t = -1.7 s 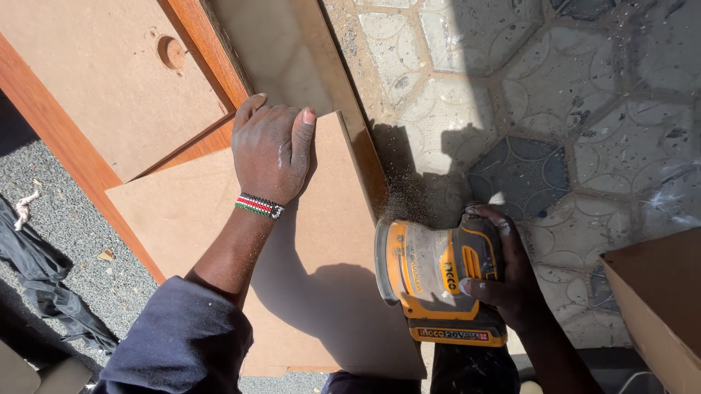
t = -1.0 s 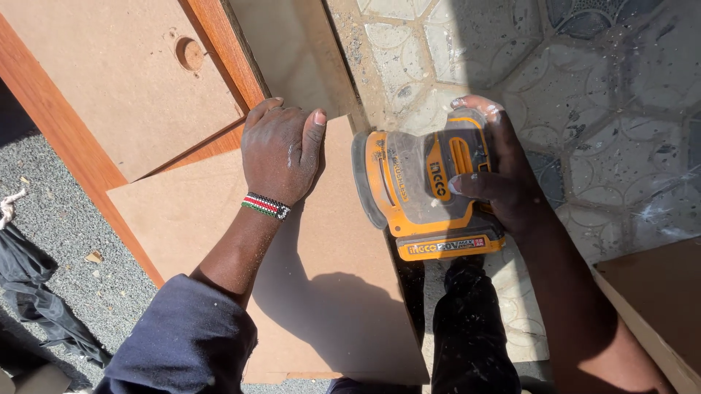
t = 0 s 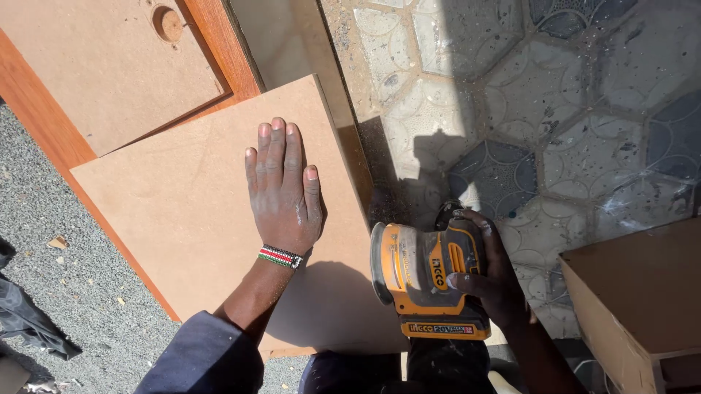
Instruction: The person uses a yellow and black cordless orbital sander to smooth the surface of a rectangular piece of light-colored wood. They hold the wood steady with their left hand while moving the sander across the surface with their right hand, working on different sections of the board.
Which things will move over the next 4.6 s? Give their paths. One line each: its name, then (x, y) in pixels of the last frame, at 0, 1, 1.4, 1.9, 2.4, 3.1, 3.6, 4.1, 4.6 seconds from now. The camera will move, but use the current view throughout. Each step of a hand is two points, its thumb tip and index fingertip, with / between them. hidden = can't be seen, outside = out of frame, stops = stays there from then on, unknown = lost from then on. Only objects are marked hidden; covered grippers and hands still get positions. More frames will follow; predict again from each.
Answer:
yellow and black orbital sander: (430, 274) (415, 295) (394, 214) (436, 282) (404, 190) (437, 309) (417, 238) (415, 222) (431, 327)
light brown rectangular wood board: (241, 219) (242, 260) (244, 251) (266, 237) (272, 224) (272, 221) (280, 221) (287, 223) (271, 229)
left hand: (309, 170)/(291, 128) (276, 194)/(271, 145) (284, 185)/(274, 142) (325, 180)/(296, 145) (320, 168)/(285, 139) (314, 171)/(280, 141) (318, 172)/(282, 142) (309, 173)/(288, 146) (306, 173)/(276, 148)
right hand: (455, 280)/(460, 215) (437, 340)/(408, 305) (404, 244)/(389, 164) (460, 295)/(467, 218) (436, 183)/(439, 115) (456, 317)/(456, 250) (441, 242)/(443, 174) (441, 234)/(439, 155) (454, 339)/(451, 270)

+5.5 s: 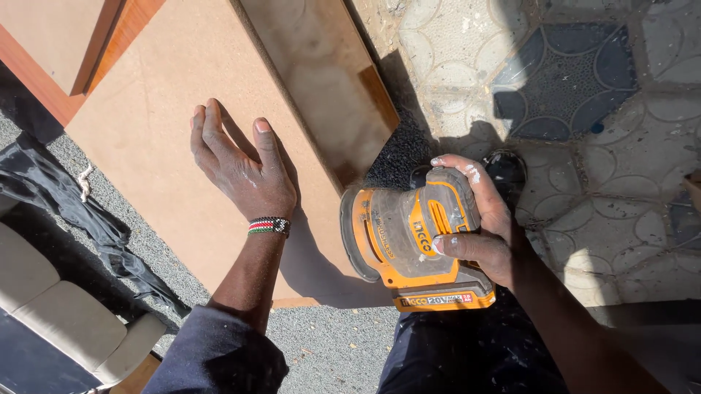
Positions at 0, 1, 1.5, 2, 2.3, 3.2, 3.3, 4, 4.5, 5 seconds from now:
yellow and black orbital sander: (412, 236) (423, 269) (455, 278) (436, 244) (389, 150) (443, 229) (436, 204) (457, 224) (415, 112) (472, 237)
light brown rectangular wood board: (219, 148) (224, 157) (219, 158) (220, 146) (225, 145) (231, 139) (232, 139) (216, 144) (204, 168) (209, 174)
left hand: (256, 125)/(211, 105) (253, 129)/(210, 109) (320, 81)/(287, 109) (257, 161)/(209, 137) (270, 159)/(221, 137) (278, 155)/(218, 133) (280, 155)/(220, 133) (284, 158)/(224, 137) (302, 161)/(230, 137) (298, 162)/(229, 143)
right hand: (442, 246)/(437, 163) (450, 283)/(447, 203) (485, 294)/(489, 209) (471, 259)/(466, 170) (431, 152)/(428, 56) (458, 219)/(446, 153) (455, 179)/(426, 137) (474, 196)/(452, 206) (418, 78)/(397, 105) (498, 222)/(486, 158)

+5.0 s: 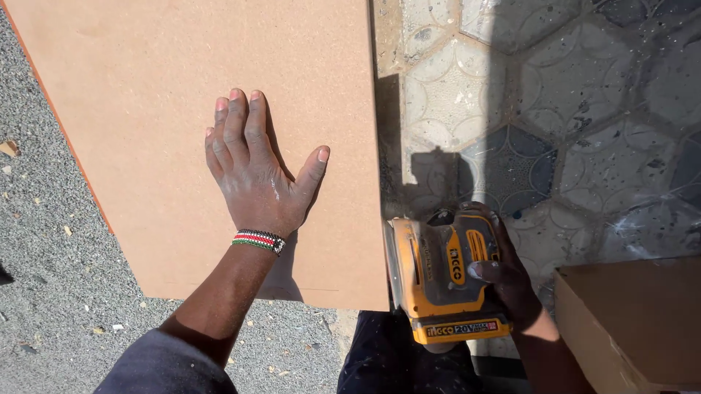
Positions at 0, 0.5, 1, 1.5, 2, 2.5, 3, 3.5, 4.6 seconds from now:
yellow and black orbital sander: (444, 271) (438, 166) (431, 307) (408, 202) (429, 329) (436, 223) (420, 311) (424, 203) (415, 257)
light brown rectangular wood board: (219, 120) (228, 109) (241, 109) (227, 123) (234, 123) (245, 120) (228, 114) (237, 110) (237, 114)
left hand: (325, 148)/(255, 97) (334, 148)/(256, 88) (324, 145)/(250, 89) (315, 137)/(247, 85) (313, 131)/(240, 82) (313, 132)/(240, 82) (305, 138)/(232, 88) (306, 140)/(237, 90) (303, 141)/(235, 93)
right hand: (476, 264)/(471, 206) (475, 167)/(495, 93) (454, 333)/(477, 262) (426, 253)/(429, 153) (452, 352)/(472, 279) (470, 241)/(494, 163) (444, 326)/(461, 258) (460, 217)/(479, 135) (448, 281)/(465, 202)

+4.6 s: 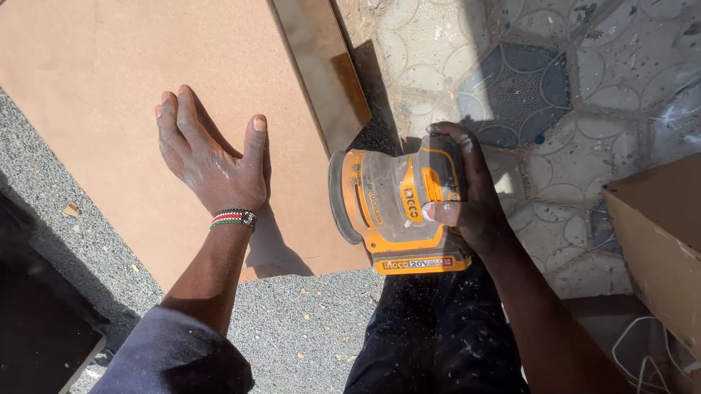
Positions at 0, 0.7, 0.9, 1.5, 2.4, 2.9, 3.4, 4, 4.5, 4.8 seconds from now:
yellow and black orbital sander: (398, 202) (416, 210) (419, 177) (442, 203) (432, 144) outside outside (317, 217) (303, 233) (219, 91)
light brown rectangular wood board: (188, 109) (178, 126) (174, 132) (173, 156) (170, 153) (174, 142) (158, 151) (189, 171) (168, 198) (190, 178)
left hand: (258, 119)/(184, 91) (268, 127)/(191, 97) (270, 125)/(192, 99) (274, 124)/(195, 102) (281, 115)/(203, 95) (241, 101)/(214, 84) (219, 95)/(204, 76) (244, 229)/(231, 209) (249, 250)/(214, 263) (254, 176)/(211, 182)
right hand: (435, 216)/(436, 133) (439, 181)/(406, 171) (442, 143)/(408, 139) (461, 150)/(438, 153) (454, 120)/(449, 93) outside outside (364, 249)/(286, 189) (332, 258)/(265, 195) (230, 114)/(139, 1)

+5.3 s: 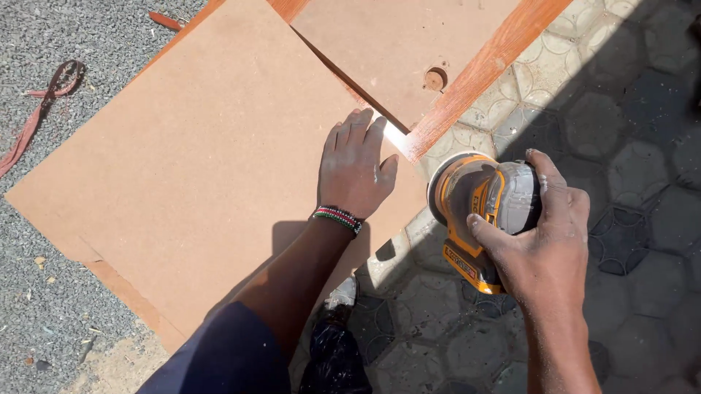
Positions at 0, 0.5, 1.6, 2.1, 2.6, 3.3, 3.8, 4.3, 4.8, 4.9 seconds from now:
yellow and black orbital sander: (482, 208) (493, 230) outside (333, 369) (351, 349) (356, 298) (327, 332) (358, 348) (382, 295) (394, 268)
light brown rectangular wood board: (219, 181) (230, 175) (238, 202) (255, 202) (265, 194) (281, 206) (270, 193) (256, 190) (244, 196) (243, 195)
left hand: (391, 159)/(382, 120) (411, 109)/(347, 69) (337, 262)/(342, 221) (341, 250)/(324, 194) (344, 256)/(327, 199) (342, 257)/(327, 200) (334, 257)/(319, 199) (314, 232)/(322, 200) (304, 235)/(318, 203) (304, 233)/(319, 203)
right hand: (478, 226)/(531, 154) (486, 253)/(554, 192) outside (358, 380)/(375, 339) (373, 358)/(390, 322) (389, 293)/(369, 265) (353, 329)/(338, 324) (355, 378)/(405, 325) (372, 323)/(423, 267) (389, 294)/(433, 234)

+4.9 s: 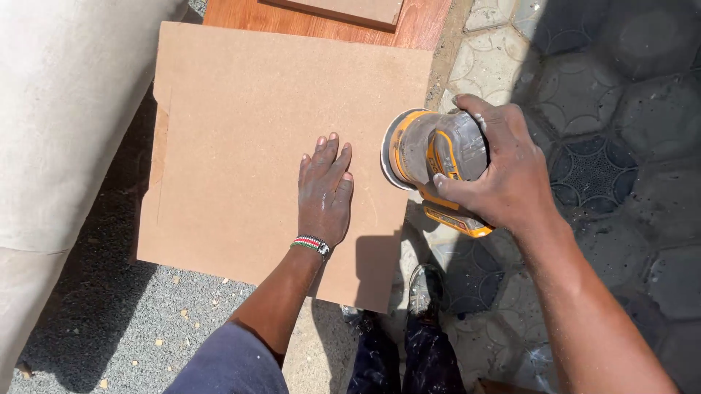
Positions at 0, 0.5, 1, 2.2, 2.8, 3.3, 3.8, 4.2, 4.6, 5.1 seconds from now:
yellow and black orbital sander: (436, 156) (409, 316) (453, 121) (416, 322) (448, 202) (417, 292) (444, 202) (436, 224) (427, 245) (431, 231)
light brown rectangular wood board: (283, 164) (281, 165) (282, 160) (289, 154) (287, 168) (290, 161) (298, 159) (289, 161) (285, 159) (281, 156)
left hand: (346, 175)/(350, 147) (336, 167)/(343, 141) (338, 172)/(335, 142) (362, 174)/(338, 140) (366, 191)/(344, 156) (405, 94)/(392, 68) (399, 104)/(401, 83) (394, 104)/(392, 87) (392, 105)/(390, 88) (386, 104)/(396, 91)
right hand: (443, 184)/(458, 105) (419, 342)/(416, 313) (457, 144)/(480, 63) (434, 321)/(443, 278) (473, 204)/(487, 164) (441, 296)/(454, 253) (465, 199)/(482, 168) (458, 224)/(474, 187) (445, 241)/(466, 210) (440, 260)/(478, 202)

